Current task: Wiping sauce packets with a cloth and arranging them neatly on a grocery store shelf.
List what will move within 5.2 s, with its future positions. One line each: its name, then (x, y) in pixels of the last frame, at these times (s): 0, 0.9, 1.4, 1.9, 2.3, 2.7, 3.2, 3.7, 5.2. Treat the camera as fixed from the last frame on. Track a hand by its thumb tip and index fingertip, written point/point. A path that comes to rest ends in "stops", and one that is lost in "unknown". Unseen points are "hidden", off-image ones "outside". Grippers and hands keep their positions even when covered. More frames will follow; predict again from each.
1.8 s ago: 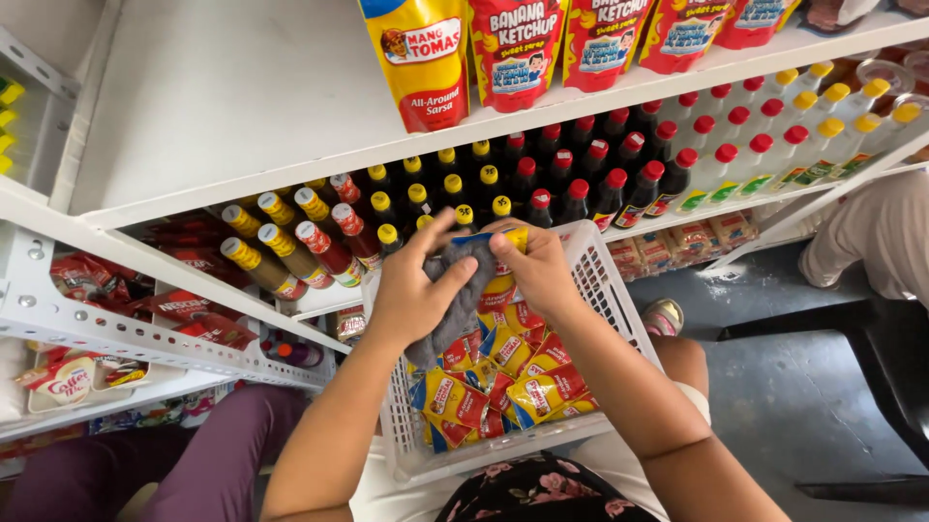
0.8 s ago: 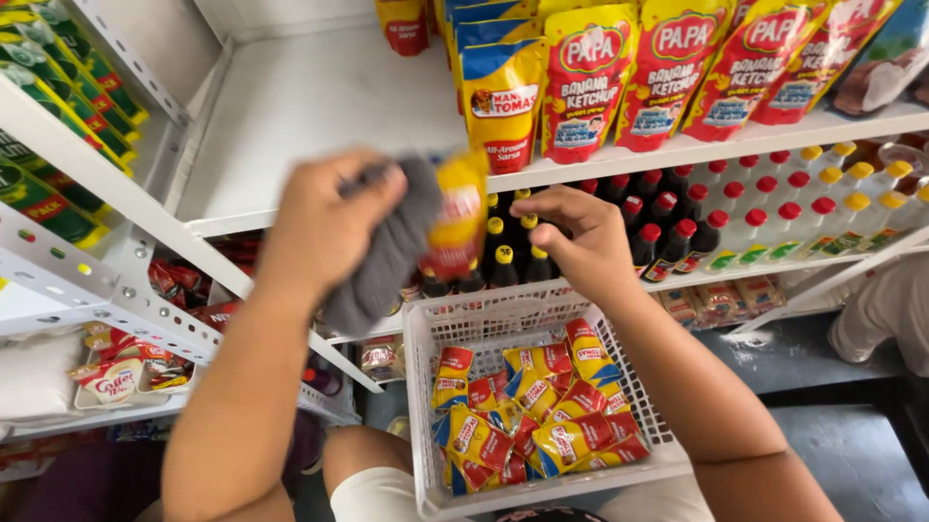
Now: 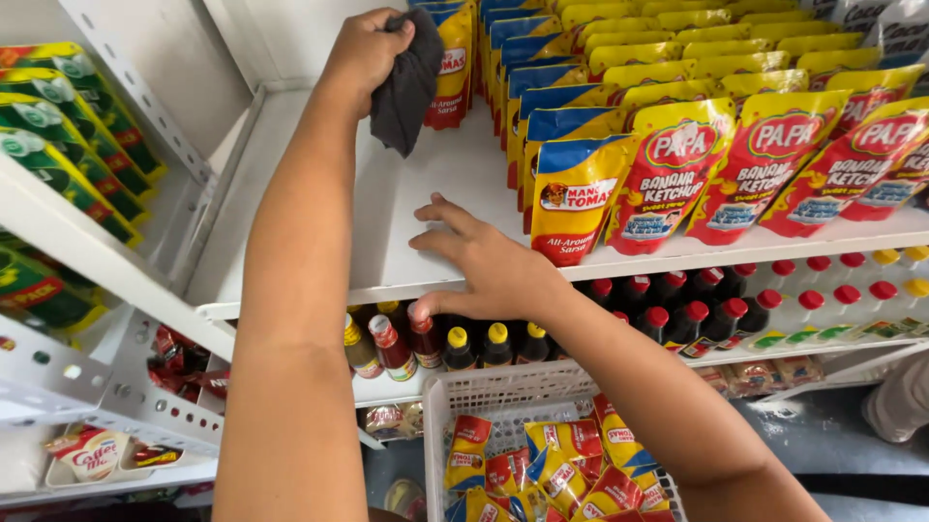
dark gray cloth: (406, 84) (420, 82) (421, 82) (404, 66) (418, 148) (586, 465) (548, 502) (542, 517) (599, 456)
left hand: (414, 27)/(417, 35) (428, 25)/(431, 37) (431, 28)/(431, 39) (404, 1)/(402, 2) (413, 72)/(409, 70) (588, 441)/(580, 416) (572, 474)/(559, 462) (547, 471)/(535, 464) (637, 514)/(657, 498)
right hand: (418, 321)/(415, 248) (410, 329)/(414, 250) (413, 326)/(417, 249) (411, 322)/(424, 245) (425, 324)/(437, 273) (563, 444)/(562, 421) (612, 468)/(613, 455) (608, 465)/(611, 453) (663, 430)/(607, 409)

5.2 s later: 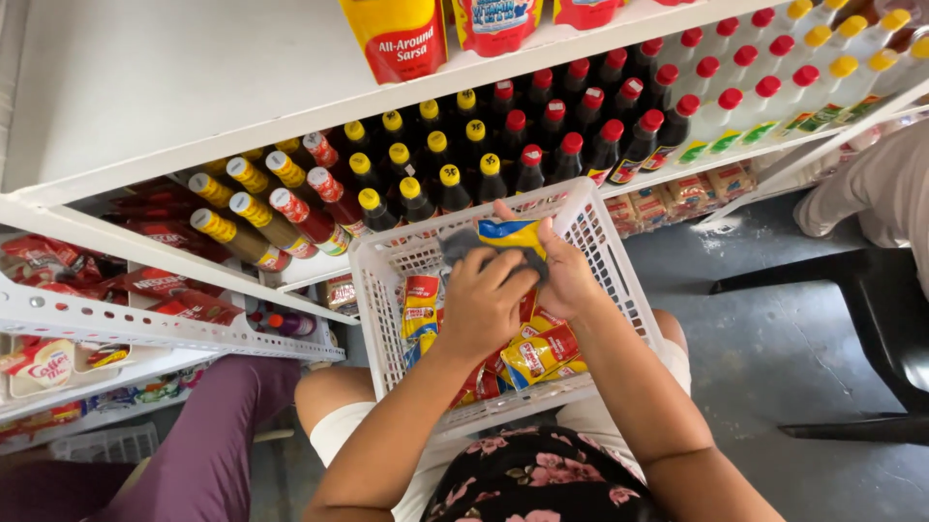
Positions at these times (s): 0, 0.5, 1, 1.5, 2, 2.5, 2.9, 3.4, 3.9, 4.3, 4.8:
dark gray cloth: (479, 248) (504, 267) (540, 273) (547, 285) (477, 268) (471, 260) (460, 260) (173, 158) outside outside outside
Mang Tomas sauce pouch: (518, 254) (554, 280) (584, 277) (567, 276) (521, 272) (508, 276) (501, 279) (294, 83) outside outside outside
left hand: (516, 291)/(531, 273) (499, 263)/(500, 248) (559, 318)/(580, 310) (576, 303)/(547, 271) (505, 255)/(497, 253) (506, 247)/(486, 251) (493, 255)/(477, 248) (203, 18)/(198, 17) outside outside outside
right hand: (545, 217)/(496, 210) (570, 210)/(535, 239) (605, 207)/(563, 254) (587, 204)/(538, 244) (552, 226)/(528, 230) (518, 257)/(511, 256) (507, 258)/(508, 258) (411, 209)/(411, 172) (229, 138)/(210, 11) (229, 142)/outside (225, 144)/outside

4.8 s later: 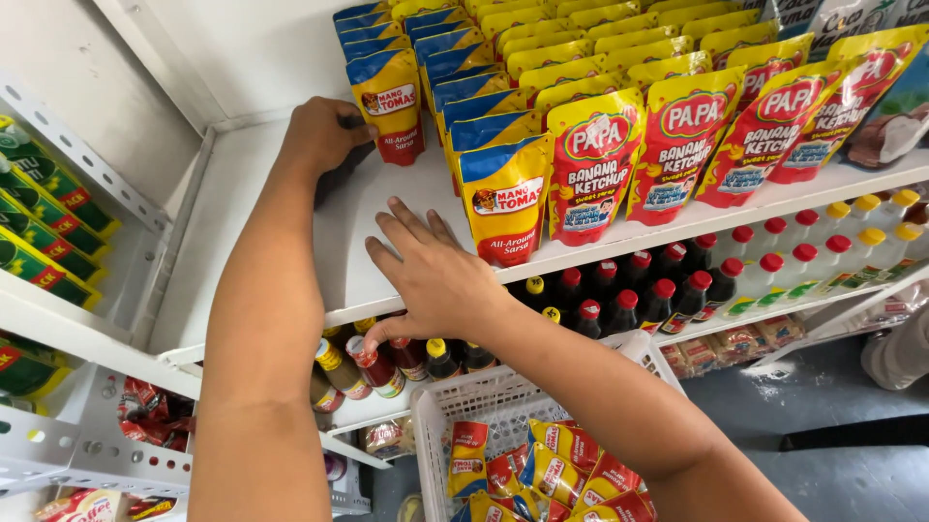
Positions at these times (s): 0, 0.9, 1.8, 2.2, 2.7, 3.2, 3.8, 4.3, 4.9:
dark gray cloth: (343, 162) (329, 143) outside (551, 493) (596, 417) (587, 424) (588, 458) (639, 466) (573, 482)
Mang Tomas sauce pouch: hidden hidden hidden (576, 492) (592, 457) (608, 432) (646, 468) (670, 460) (611, 451)
left hand: (375, 134)/(364, 122) (347, 121)/(322, 100) (557, 500)/(530, 477) (562, 478)/(559, 460) (596, 421)/(600, 404) (624, 467)/(648, 441) (587, 447)/(587, 427) (663, 506)/(689, 494) (592, 440)/(576, 416)
right hand: (367, 349)/(378, 240) (398, 344)/(400, 283) (594, 442)/(594, 430) (589, 438)/(590, 430) (597, 425)/(568, 429) (665, 405)/(597, 402) (664, 414)/(632, 434) (705, 398)/(639, 410) (619, 400)/(587, 408)

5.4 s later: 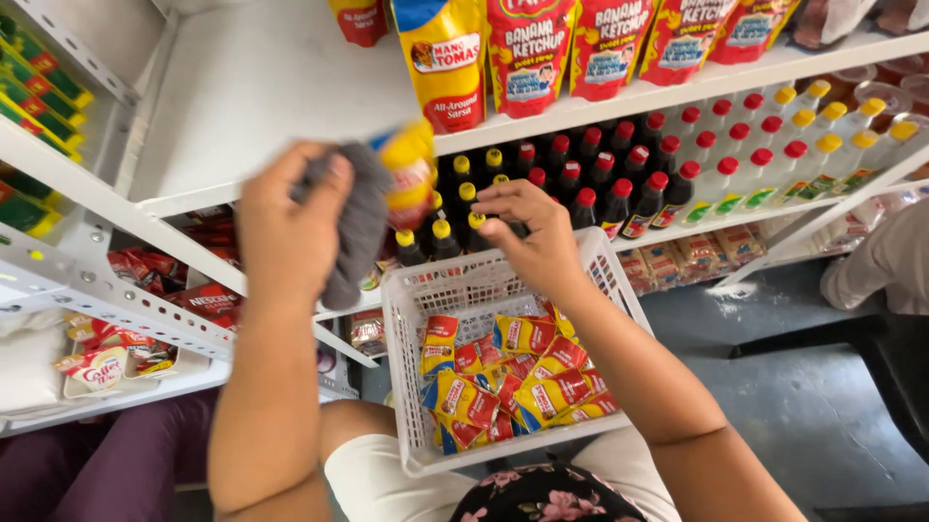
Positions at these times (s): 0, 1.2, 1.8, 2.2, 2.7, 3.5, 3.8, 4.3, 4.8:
dark gray cloth: (354, 218) outside (308, 20) (508, 304) (496, 386) (500, 326) (503, 266) (509, 283) (506, 310)
Mang Tomas sauce pouch: (408, 174) outside stops
Mang Tomas sauce pouch: hidden hidden hidden hidden hidden (529, 335) (526, 315) (532, 342) (530, 304)
left hand: (347, 162)/(345, 159) outside outside (525, 291)/(527, 277) (511, 353)/(489, 342) (515, 312)/(518, 302) (516, 269)/(510, 256) (536, 303)/(540, 282) (542, 334)/(545, 315)
right hand: (482, 223)/(478, 210) (380, 222)/(367, 128) (415, 236)/(394, 168) (535, 309)/(524, 285) (534, 320)/(539, 303) (526, 319)/(519, 309) (539, 279)/(514, 284) (567, 271)/(517, 275) (564, 266)/(519, 271)

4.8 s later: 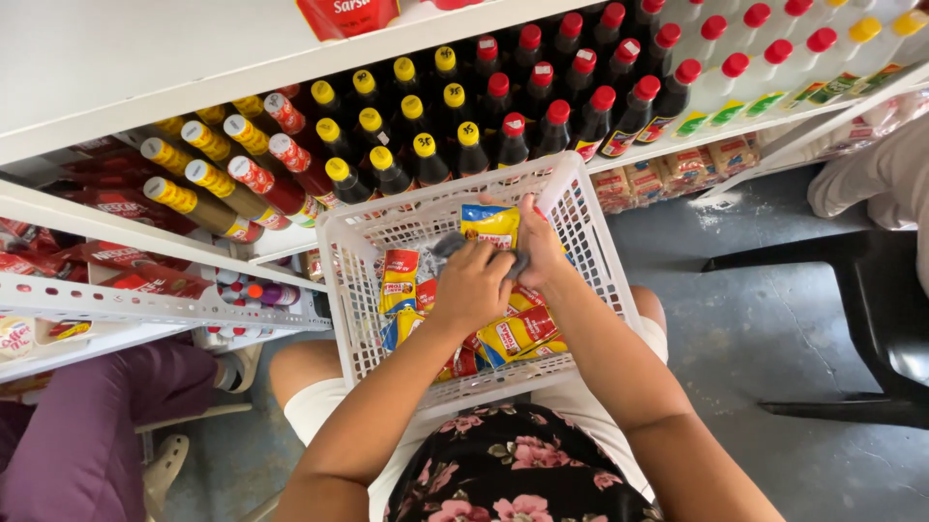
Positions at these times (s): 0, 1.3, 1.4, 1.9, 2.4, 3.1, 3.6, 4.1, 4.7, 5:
dark gray cloth: (462, 249) (464, 270) (449, 268) (297, 215) outside outside outside (390, 229) (478, 225) (476, 260)
Mang Tomas sauce pouch: (492, 236) (507, 242) (493, 241) (363, 174) outside outside outside outside hidden hidden
left hand: (504, 275)/(507, 255) (492, 279)/(471, 254) (478, 258)/(448, 229) (299, 181)/(286, 163) outside outside outside (328, 179)/(370, 176) (480, 235)/(476, 193) (489, 250)/(480, 232)
right hand: (531, 191)/(478, 198) (545, 184)/(512, 204) (522, 189)/(497, 207) (421, 186)/(417, 159) (261, 134)/(223, 15) (271, 125)/(247, 11) (301, 147)/(268, 45) (478, 204)/(464, 200) (483, 243)/(490, 207) (516, 225)/(519, 214)

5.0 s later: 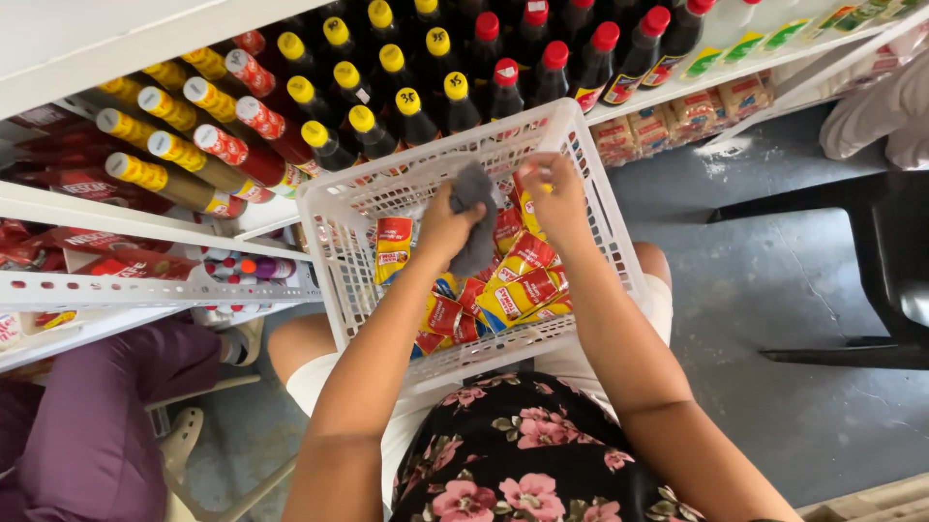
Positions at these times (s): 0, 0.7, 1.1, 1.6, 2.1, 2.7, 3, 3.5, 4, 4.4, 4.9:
dark gray cloth: (473, 220) (431, 242) (514, 212) (477, 174) (518, 206) (434, 226) (468, 200) (482, 263) (399, 256) (282, 225) outside
Mang Tomas sauce pouch: hidden (502, 220) (529, 252) (512, 236) (509, 207) (470, 219) (488, 246) (504, 196) (439, 211) (332, 146) outside
left hand: (486, 209)/(475, 189) (489, 249)/(490, 247) (500, 211)/(519, 199) (499, 204)/(504, 170) (519, 231)/(521, 208) (436, 212)/(441, 189) (467, 209)/(458, 181) (474, 275)/(483, 252) (394, 224)/(401, 197) (246, 195)/(235, 149) outside
right hand: (515, 181)/(518, 168) (519, 164)/(523, 165) (525, 160)/(484, 178) (550, 158)/(502, 159) (544, 156)/(486, 145) (487, 167)/(470, 135) (476, 175)/(437, 167) (527, 131)/(470, 140) (431, 169)/(428, 170) (413, 151)/(391, 127) (138, 46)/outside

